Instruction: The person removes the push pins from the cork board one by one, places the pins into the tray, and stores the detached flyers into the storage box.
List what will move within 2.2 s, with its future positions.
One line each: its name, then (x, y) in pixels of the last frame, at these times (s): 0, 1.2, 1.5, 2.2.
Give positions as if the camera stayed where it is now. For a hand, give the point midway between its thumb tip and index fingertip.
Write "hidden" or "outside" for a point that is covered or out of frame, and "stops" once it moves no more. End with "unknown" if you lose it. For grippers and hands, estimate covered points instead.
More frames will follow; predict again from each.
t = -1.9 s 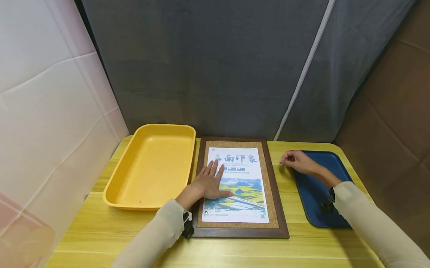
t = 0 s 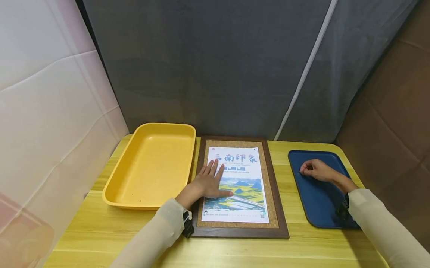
right hand: (291, 172) (280, 162) (274, 160) (257, 155)

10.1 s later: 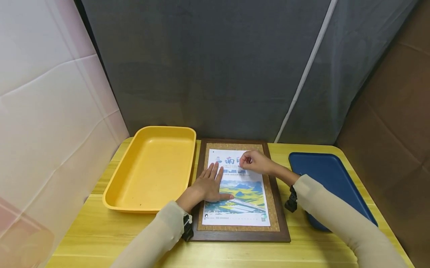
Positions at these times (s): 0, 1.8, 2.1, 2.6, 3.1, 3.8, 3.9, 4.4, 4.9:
pink push pin: (240, 166) (275, 176) (283, 176) (293, 177) (300, 176) (307, 178) stops
right hand: (232, 166) (266, 176) (273, 176) (283, 176) (292, 176) (298, 178) (298, 178) (298, 177) (288, 175)

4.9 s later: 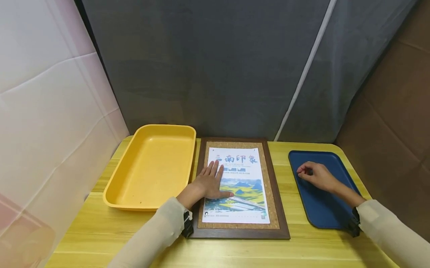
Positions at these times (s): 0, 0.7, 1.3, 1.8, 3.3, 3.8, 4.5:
right hand: (288, 174) (271, 180) (262, 196) (257, 209) (256, 213) (256, 215) (258, 211)

